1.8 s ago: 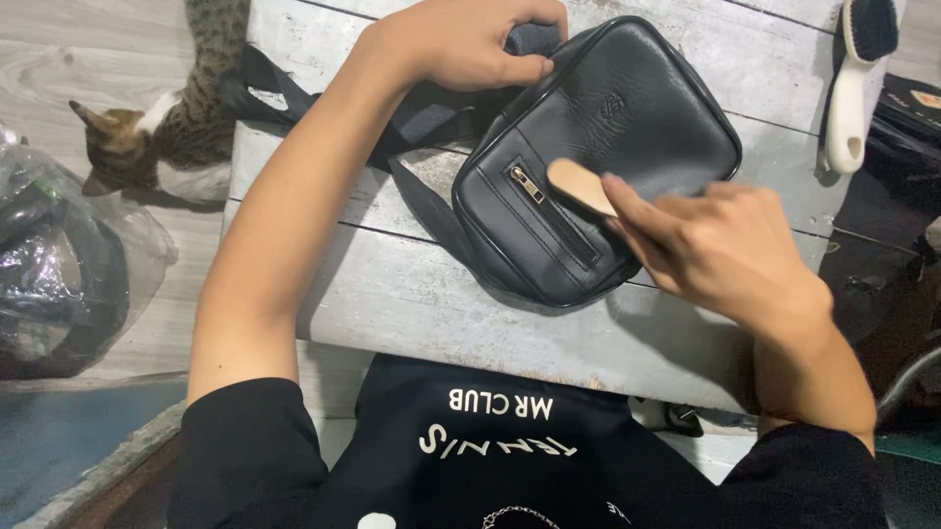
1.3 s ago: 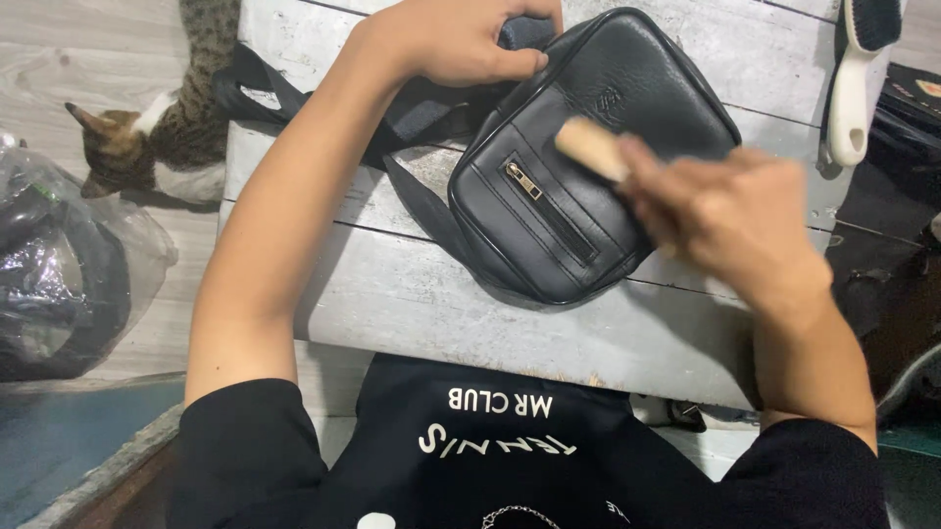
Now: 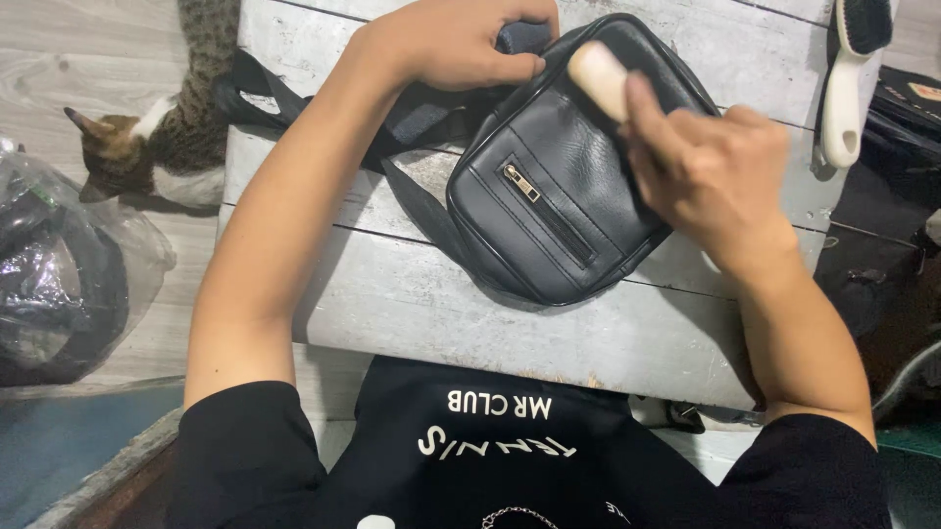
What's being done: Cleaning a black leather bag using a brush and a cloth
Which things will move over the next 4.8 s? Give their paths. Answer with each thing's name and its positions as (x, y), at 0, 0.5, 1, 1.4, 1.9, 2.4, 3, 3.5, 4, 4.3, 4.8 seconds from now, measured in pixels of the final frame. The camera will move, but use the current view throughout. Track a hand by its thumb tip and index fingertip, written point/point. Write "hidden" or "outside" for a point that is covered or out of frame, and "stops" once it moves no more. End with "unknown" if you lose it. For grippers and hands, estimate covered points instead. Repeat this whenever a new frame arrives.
wooden brush: (615, 93) (591, 123) (562, 157) (577, 177) (587, 172) (590, 182) (648, 95) (634, 112) (603, 153) (648, 87) (667, 86)
right hand: (626, 115)/(629, 72) (603, 148)/(599, 105) (573, 179)/(572, 142) (595, 207)/(583, 167) (599, 202)/(596, 157) (603, 214)/(588, 155) (662, 117)/(656, 64) (645, 135)/(641, 85) (614, 178)/(596, 127) (657, 115)/(657, 61) (678, 111)/(680, 60)

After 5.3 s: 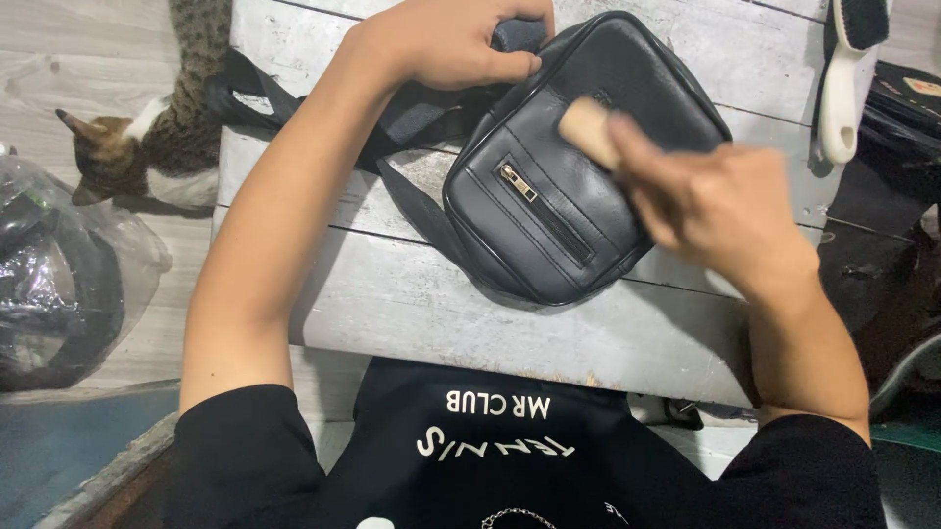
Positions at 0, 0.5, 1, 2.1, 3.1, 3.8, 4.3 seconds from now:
wooden brush: (607, 145) (611, 177) (653, 110) (561, 156) (564, 157) (582, 135) (719, 47)
dark cloth: (516, 35) (519, 37) (518, 37) (518, 35) (517, 36) (519, 36) (533, 64)
left hand: (532, 71)/(538, 54) (532, 71)/(538, 59) (532, 71)/(541, 55) (534, 70)/(536, 59) (520, 68)/(539, 59) (519, 65)/(538, 60) (554, 84)/(517, 54)
right hand: (629, 175)/(608, 130) (634, 200)/(610, 161) (662, 131)/(658, 83) (567, 188)/(558, 132) (578, 181)/(564, 133) (594, 157)/(583, 110) (716, 72)/(762, 8)

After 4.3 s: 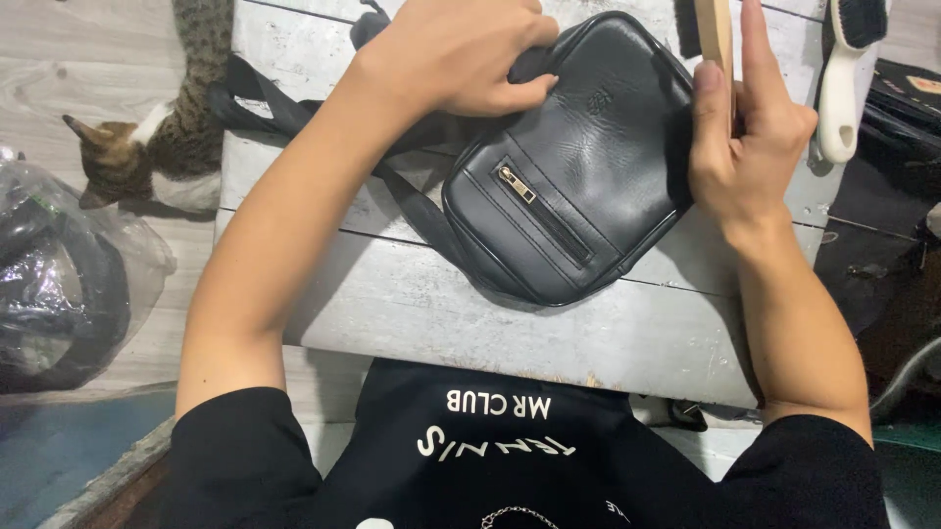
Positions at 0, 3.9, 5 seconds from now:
black leather bag: (579, 159) (576, 109) (554, 106)
wooden brush: (715, 44) (776, 47) (746, 55)
dark cloth: (529, 63) (612, 61) (663, 139)
left hand: (550, 84)/(513, 54) (635, 56)/(648, 26) (595, 148)/(621, 150)
right hand: (712, 69)/(757, 5) (650, 145)/(713, 26) (678, 96)/(687, 30)

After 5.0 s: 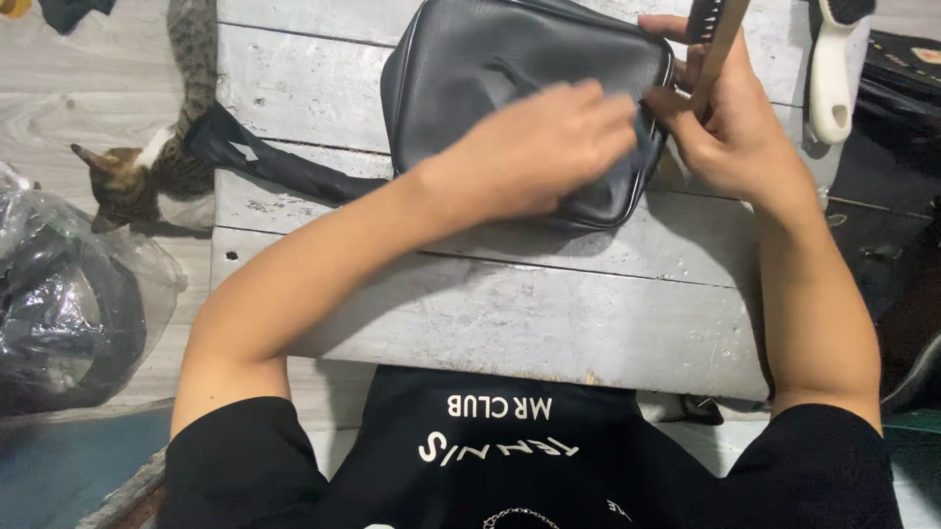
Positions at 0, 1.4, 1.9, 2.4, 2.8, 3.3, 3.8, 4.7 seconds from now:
black leather bag: (529, 106) (521, 202) (542, 181) (557, 163) (557, 164) (563, 160) stops
wooden brush: (718, 41) (562, 139) (600, 74) (564, 10) (547, 39) (540, 77) (493, 163) (493, 179)
dark cloth: (641, 132) (468, 33) (456, 62) (463, 47) (455, 46) stops
left hand: (574, 145)/(600, 145) (471, 34)/(490, 20) (484, 45)/(475, 50) (519, 67)/(472, 57) (496, 47)/(477, 52) (487, 34)/(478, 48) stops
right hand: (653, 88)/(656, 20) (567, 163)/(607, 150) (585, 107)/(647, 75) (569, 39)/(612, 38) (559, 67)/(563, 12) (544, 119)/(541, 59) (513, 169)/(553, 159) (518, 182)/(570, 188)

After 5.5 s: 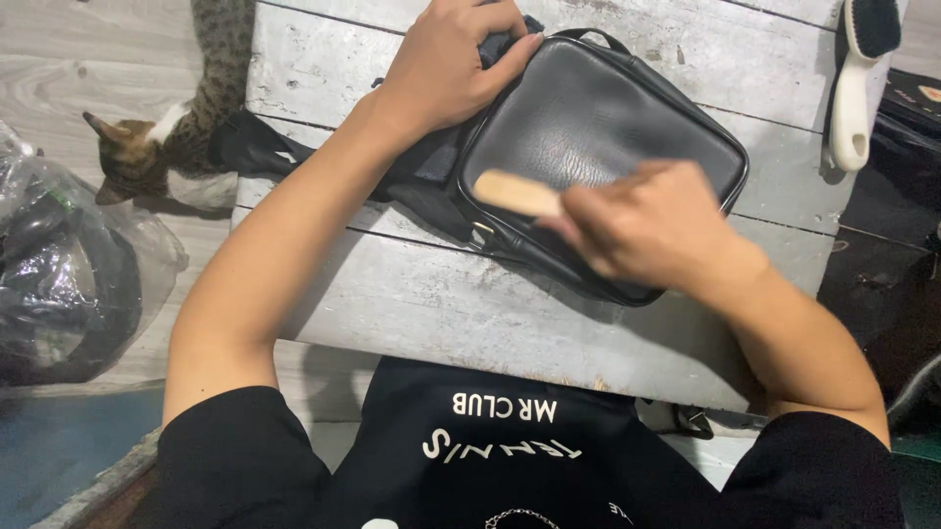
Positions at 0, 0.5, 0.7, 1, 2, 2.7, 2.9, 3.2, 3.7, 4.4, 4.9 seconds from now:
black leather bag: (600, 168) (599, 169) (598, 166) (596, 169) hidden (579, 142) stops
wooden brush: (532, 200) (601, 132) (605, 127) (651, 90) (570, 177) (666, 81) (587, 189) (632, 129) (583, 210) (658, 116) (659, 114)
dark cloth: (498, 46) (502, 47) (502, 46) (502, 51) hidden (470, 31) (472, 30) (472, 31) (473, 28) (471, 31) (463, 71)
right hand: (561, 204)/(608, 211) (616, 154)/(665, 165) (613, 155)/(662, 169) (639, 127)/(694, 146) (599, 187)/(643, 196) (659, 118)/(715, 142) (603, 210)/(657, 207) (650, 157)/(695, 166) (609, 225)/(656, 221) (669, 142)/(722, 147) (666, 145)/(716, 143)

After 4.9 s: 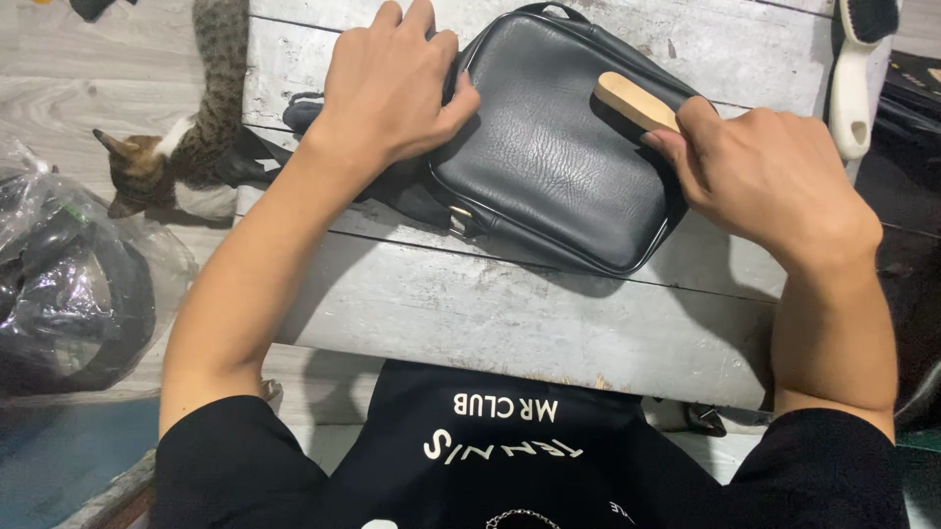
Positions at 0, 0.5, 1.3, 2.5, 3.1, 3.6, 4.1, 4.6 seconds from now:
black leather bag: (569, 143) (569, 137) (566, 124) stops
wooden brush: (650, 110) (647, 107) (579, 204) (604, 228) (659, 171) (605, 228) (592, 203) (626, 127)
dark cloth: (453, 76) (456, 74) (439, 33) (430, 34) (427, 33) (428, 34) (428, 34) (436, 39)
left hand: (468, 76)/(433, 65) (471, 77)/(433, 68) (474, 22)/(450, 17) (474, 28)/(436, 30) (472, 27)/(438, 25) (471, 29)/(442, 22) (471, 29)/(439, 29) (471, 37)/(436, 39)
right hand: (657, 142)/(709, 138) (654, 141)/(708, 140) (601, 220)/(648, 219) (634, 245)/(683, 241) (659, 216)/(705, 218) (626, 264)/(676, 253) (614, 223)/(663, 211) (632, 153)/(689, 163)

